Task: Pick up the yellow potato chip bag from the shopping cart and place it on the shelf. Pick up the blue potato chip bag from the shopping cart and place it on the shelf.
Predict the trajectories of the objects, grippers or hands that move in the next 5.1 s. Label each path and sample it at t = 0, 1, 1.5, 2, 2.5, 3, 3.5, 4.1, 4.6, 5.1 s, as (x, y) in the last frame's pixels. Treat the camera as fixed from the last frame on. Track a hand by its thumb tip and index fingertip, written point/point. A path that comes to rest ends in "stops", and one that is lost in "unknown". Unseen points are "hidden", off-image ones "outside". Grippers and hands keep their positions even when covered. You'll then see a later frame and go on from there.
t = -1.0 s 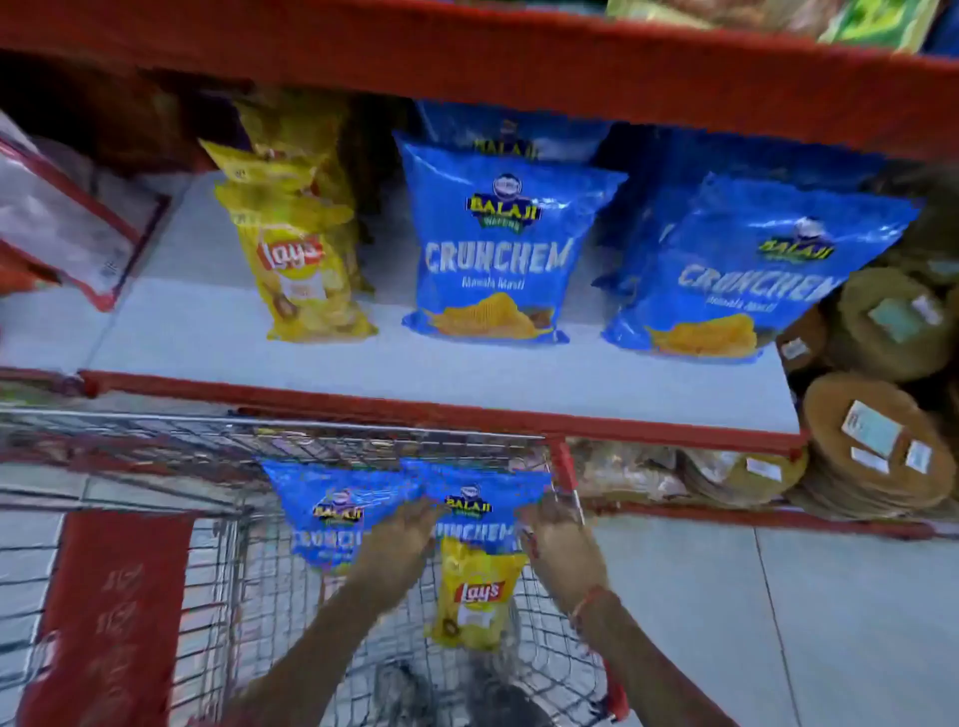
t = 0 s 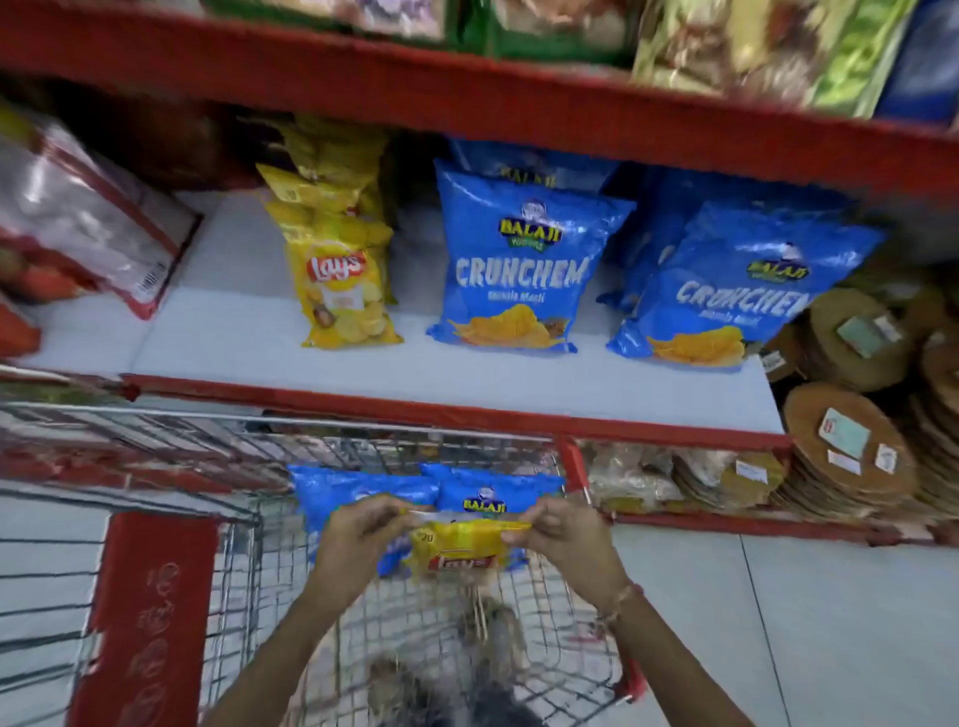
yellow Lay's chip bag: (465, 549) (366, 325) stops
blue Balaji Crunchem chip bag: (357, 502) (357, 502) (357, 502) (349, 533) (351, 514) (547, 349) (572, 352) (561, 337) stops
blue Balaji Crunchem chip bag: (489, 504) (489, 504) (489, 504) (489, 504) (489, 504) (489, 504) (489, 504) (489, 504) (476, 530) (475, 514)
left hand: (416, 524)/(421, 528) (311, 287)/(309, 262) (302, 464)/(297, 447) (296, 511)/(296, 493) (268, 475)/(276, 464) (427, 256)/(432, 241) (484, 291)/(474, 260) (428, 471)/(430, 450) (409, 509)/(433, 481) (401, 475)/(406, 470)
right hand: (508, 546)/(522, 537) (414, 296)/(425, 276) (424, 479)/(433, 456) (426, 514)/(421, 508) (473, 482)/(461, 475) (702, 277)/(696, 269) (675, 310)/(695, 280) (547, 482)/(552, 468) (554, 559)/(547, 531) (547, 493)/(548, 482)

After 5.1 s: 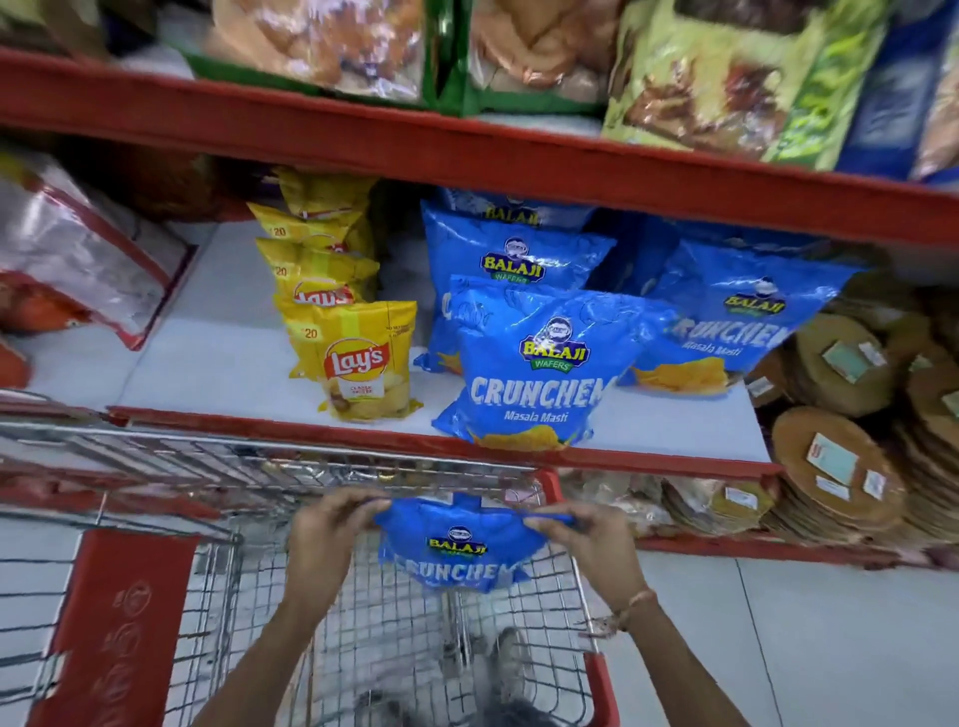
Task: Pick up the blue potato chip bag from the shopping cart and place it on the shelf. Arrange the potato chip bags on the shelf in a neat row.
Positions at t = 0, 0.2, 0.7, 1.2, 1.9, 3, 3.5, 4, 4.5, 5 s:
blue Balaji Crunchem chip bag: (457, 547) (508, 522) (823, 426) (802, 406) (779, 403) stops
left hand: (383, 508)/(388, 503) (421, 456)/(427, 458) (722, 336)/(730, 330) (719, 331)/(716, 322) (300, 340)/(306, 296) (386, 302)/(371, 246) (447, 284)/(449, 285) (450, 275)/(435, 235) (740, 332)/(704, 307) (701, 323)/(671, 327)
right hand: (529, 526)/(530, 514) (606, 491)/(609, 484) (942, 354)/(931, 339) (887, 350)/(886, 343) (429, 326)/(431, 284) (493, 321)/(547, 248) (641, 322)/(648, 317) (619, 306)/(633, 272) (849, 340)/(845, 321) (833, 335)/(827, 336)

